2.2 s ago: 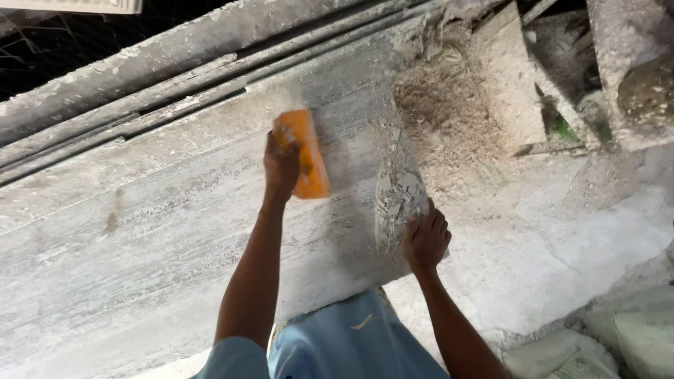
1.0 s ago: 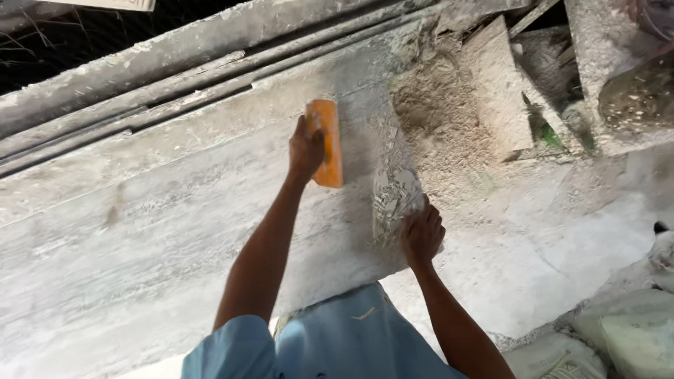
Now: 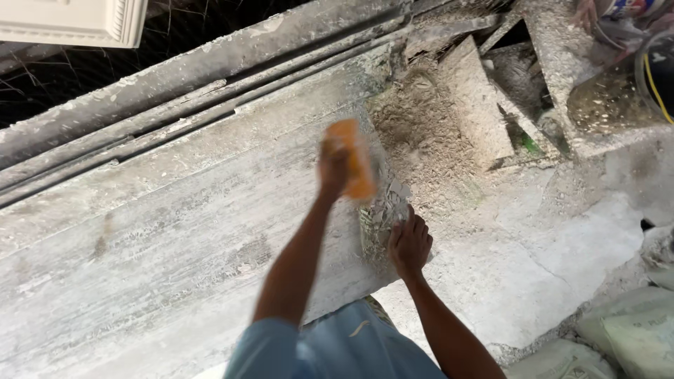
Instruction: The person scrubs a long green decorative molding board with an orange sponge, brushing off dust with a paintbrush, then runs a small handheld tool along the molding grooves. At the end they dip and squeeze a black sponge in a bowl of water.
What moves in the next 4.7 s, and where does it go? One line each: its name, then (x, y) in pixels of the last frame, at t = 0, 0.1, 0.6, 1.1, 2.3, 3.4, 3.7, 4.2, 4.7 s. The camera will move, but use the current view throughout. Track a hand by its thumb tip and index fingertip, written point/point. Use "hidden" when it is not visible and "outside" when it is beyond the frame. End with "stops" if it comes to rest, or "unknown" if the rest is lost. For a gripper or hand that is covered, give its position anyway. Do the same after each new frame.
orange plastic scraper: (352, 159) (378, 149) (308, 293) (410, 200) (300, 157) (371, 133) (283, 162) (378, 137) (195, 288)
left hand: (346, 138)/(344, 144) (373, 131)/(361, 116) (326, 274)/(336, 266) (424, 206)/(429, 206) (320, 143)/(308, 137) (379, 138)/(376, 133) (295, 178)/(284, 167) (379, 131)/(379, 134) (217, 289)/(204, 284)
right hand: (395, 221)/(410, 203) (395, 220)/(409, 201) (410, 217)/(415, 198) (457, 229)/(461, 213) (417, 217)/(411, 216) (417, 222)/(411, 227) (418, 223)/(411, 226) (419, 219)/(413, 224) (416, 213)/(414, 218)

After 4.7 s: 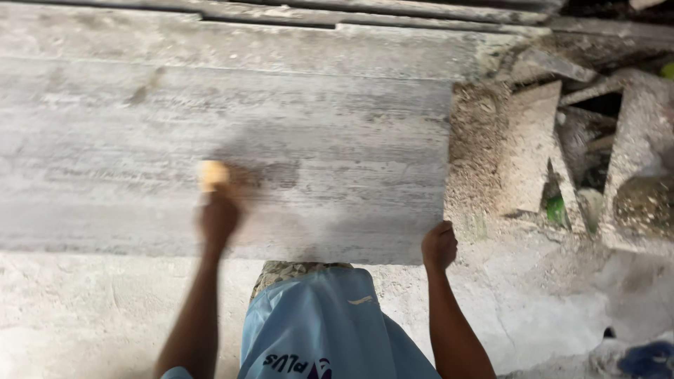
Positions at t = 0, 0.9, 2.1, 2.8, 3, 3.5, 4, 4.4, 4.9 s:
orange plastic scraper: (215, 184) (186, 277) outside outside outside outside outside outside outside
left hand: (234, 195)/(224, 186) (183, 271)/(190, 257) outside outside outside outside outside outside outside
right hand: (448, 218)/(441, 222) (260, 249)/(261, 237) outside outside outside outside outside outside outside

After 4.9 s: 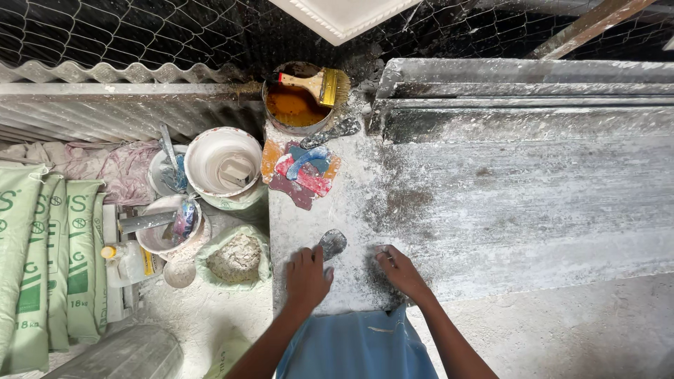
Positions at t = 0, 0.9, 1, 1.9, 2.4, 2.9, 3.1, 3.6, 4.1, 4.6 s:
purple-handled putty knife: (322, 254) (312, 192) stops
long dark green cornice mold: (532, 125) (532, 125) (532, 125) (532, 125) (561, 115) (599, 118) (612, 129) (617, 187) (604, 212) (559, 223)
left hand: (324, 265)/(318, 246) (390, 231)/(386, 209) (410, 263)/(420, 234) (351, 175)/(349, 160) (403, 136)/(409, 107) (413, 120)/(413, 113) (408, 149)/(409, 138) (396, 231)/(403, 225) (384, 273)/(393, 249) (347, 253)/(329, 229)
right hand: (378, 255)/(376, 253) (403, 242)/(392, 249) (409, 237)/(394, 228) (397, 221)/(423, 198) (389, 226)/(422, 202) (389, 224)/(420, 200) (399, 226)/(418, 202) (588, 212)/(575, 208) (587, 215)/(571, 215) (539, 228)/(521, 224)

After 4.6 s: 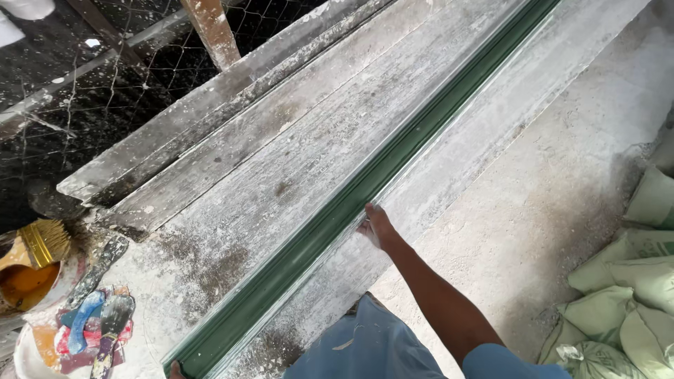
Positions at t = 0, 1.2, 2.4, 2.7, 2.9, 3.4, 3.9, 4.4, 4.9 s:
long dark green cornice mold: (374, 181) (341, 124) (328, 169) stops
long brown patterned cornice mold: (284, 111) (284, 111) (315, 73) (354, 140) (392, 180) (391, 200) (407, 202) (435, 187) (424, 202)
left hand: (217, 344)/(186, 334) (214, 250)/(200, 240) (190, 189)/(192, 184) (256, 262)/(261, 249) (308, 320)/(309, 311) (295, 349)/(295, 345) (276, 362)/(271, 361) (316, 327)/(312, 323) (313, 332)/(316, 303)
right hand: (364, 194)/(356, 197) (364, 136)/(379, 140) (386, 222)/(384, 216) (397, 183)/(390, 180) (439, 144)/(423, 139) (421, 162)/(425, 171) (415, 199)/(416, 207) (450, 178)/(444, 183) (435, 196)/(436, 210)

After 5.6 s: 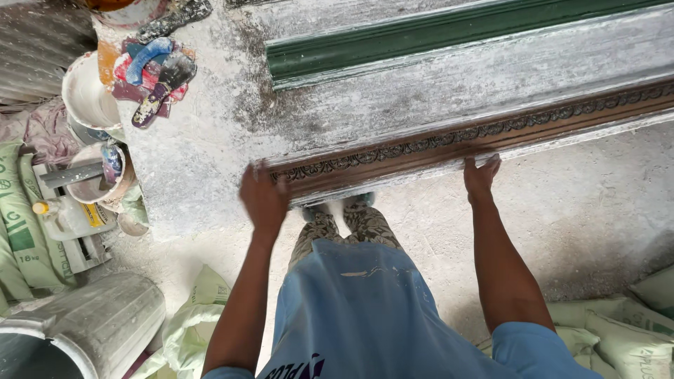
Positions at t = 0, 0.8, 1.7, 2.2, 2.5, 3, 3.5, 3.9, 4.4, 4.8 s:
long dark green cornice mold: (453, 32) (453, 32) (453, 32) (453, 32) (487, 18) outside (496, 17) (532, 30) (470, 80) (494, 78)
long brown patterned cornice mold: (469, 139) (492, 140) (484, 143) (493, 140) (513, 134) stops
left hand: (287, 171)/(262, 154) (290, 181)/(271, 198) (289, 183)/(270, 195) (268, 119)/(256, 124) (301, 81)/(279, 78) (285, 47)/(265, 65) (254, 38)/(262, 72) (238, 79)/(240, 96) (216, 106)/(225, 128) (273, 124)/(265, 146)
right hand: (466, 145)/(504, 142) (485, 149)/(512, 152) (484, 149)/(510, 151) (482, 161)/(477, 174) (494, 139)/(493, 136) (502, 65)/(498, 66) (525, 28)/(506, 45) (522, 47)/(512, 57) (495, 88)/(486, 97) (550, 75)/(539, 83)

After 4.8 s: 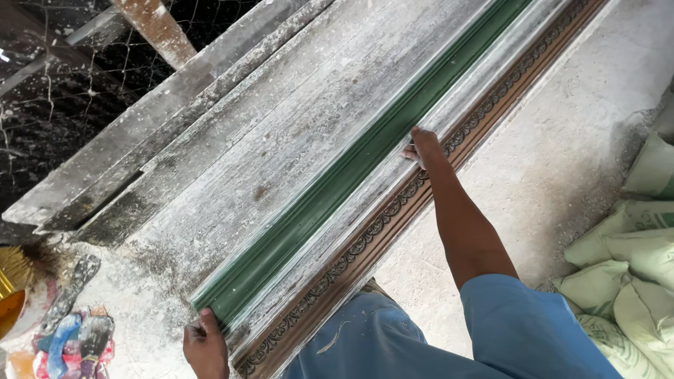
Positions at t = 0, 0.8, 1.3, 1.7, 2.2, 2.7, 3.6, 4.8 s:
long dark green cornice mold: (369, 153) (361, 151) (400, 118) stops
long olive green cornice mold: (242, 114) (242, 114) (242, 114) (301, 51) (313, 100) (327, 100) (334, 84) (307, 124)
left hand: (205, 309)/(211, 329) (210, 293)/(212, 311) (163, 211)/(135, 195) (185, 178)/(150, 173) (212, 234)/(213, 225) (230, 237)/(226, 229) (235, 215)/(197, 191) (160, 286)/(160, 290)
right hand: (411, 123)/(409, 128) (384, 131)/(397, 152) (323, 102)/(328, 106) (320, 100)/(320, 106) (361, 68)/(353, 81) (362, 76)/(359, 89) (337, 99)/(352, 83) (347, 127)/(358, 108)

